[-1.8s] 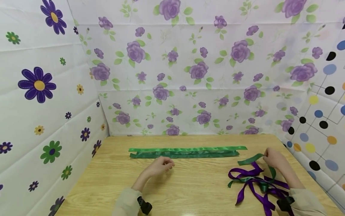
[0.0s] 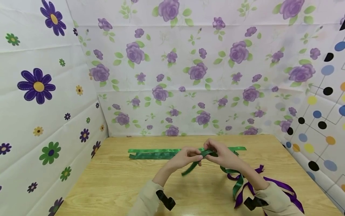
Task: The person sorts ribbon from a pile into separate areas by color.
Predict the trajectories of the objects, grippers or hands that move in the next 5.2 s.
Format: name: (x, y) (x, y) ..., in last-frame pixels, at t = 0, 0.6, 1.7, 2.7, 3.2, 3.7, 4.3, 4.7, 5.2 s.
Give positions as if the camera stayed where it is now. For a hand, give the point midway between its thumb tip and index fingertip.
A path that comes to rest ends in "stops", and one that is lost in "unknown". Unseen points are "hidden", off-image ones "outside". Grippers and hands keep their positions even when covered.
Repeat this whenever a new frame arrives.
dark green ribbon: (226, 170) (213, 162) (190, 161) (184, 159) stops
left hand: (200, 157) (178, 155) (148, 161) (134, 158) (134, 161) (134, 160) (132, 160) (131, 160) (127, 157)
right hand: (202, 152) (205, 150) (221, 159) (230, 158) (230, 155) (233, 157) (233, 157) (234, 157) (237, 152)

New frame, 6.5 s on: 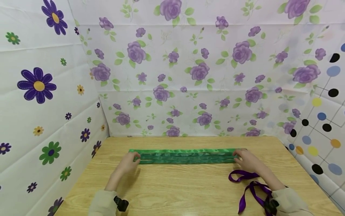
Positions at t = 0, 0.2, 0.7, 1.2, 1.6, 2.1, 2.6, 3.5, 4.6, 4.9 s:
short purple ribbon: (231, 174) (231, 174) (231, 174) (231, 174) (231, 174) (228, 169) (215, 165) (208, 163) (189, 173) (188, 174)
left hand: (139, 157) (141, 158) (149, 162) (157, 166) (169, 169) (187, 174) (207, 170) (196, 168) (154, 172) (149, 172)
right hand: (229, 156) (230, 157) (231, 162) (234, 169) (235, 171) (227, 165) (216, 160) (216, 158) (220, 170) (221, 170)

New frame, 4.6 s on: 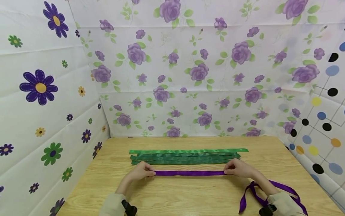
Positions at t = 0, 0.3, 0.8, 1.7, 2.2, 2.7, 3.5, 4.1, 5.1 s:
left hand: (154, 172) (150, 173) (148, 173) (144, 171) (148, 167) (157, 169) (175, 171) (192, 176) (216, 184)
right hand: (221, 170) (221, 170) (224, 172) (228, 171) (226, 165) (229, 166) (241, 170) (251, 175) (249, 172)

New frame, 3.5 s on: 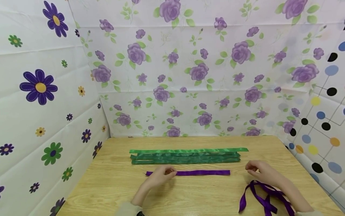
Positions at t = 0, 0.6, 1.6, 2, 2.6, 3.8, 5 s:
long purple ribbon: (264, 202) (264, 202) (263, 202) (260, 200) (246, 178) (193, 177) (188, 178)
left hand: (175, 171) (192, 175) (217, 184) (224, 169) (208, 173) (151, 178) (126, 178)
right hand: (241, 169) (250, 175) (248, 172) (236, 167) (225, 165) (234, 171) (243, 174)

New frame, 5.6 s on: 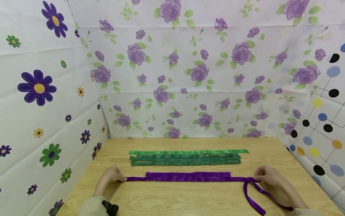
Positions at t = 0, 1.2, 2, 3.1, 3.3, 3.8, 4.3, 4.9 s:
long purple ribbon: (189, 179) (193, 186) stops
purple ribbon: (264, 192) (264, 192) (264, 192) (268, 199) (261, 194) (256, 196) (235, 194) (210, 188)
left hand: (122, 178) (129, 172) (156, 174) (193, 184) (198, 186) (216, 179) (217, 190) (187, 180)
right hand: (250, 176) (248, 169) (254, 178) (260, 191) (255, 186) (237, 178) (225, 176) (227, 175)

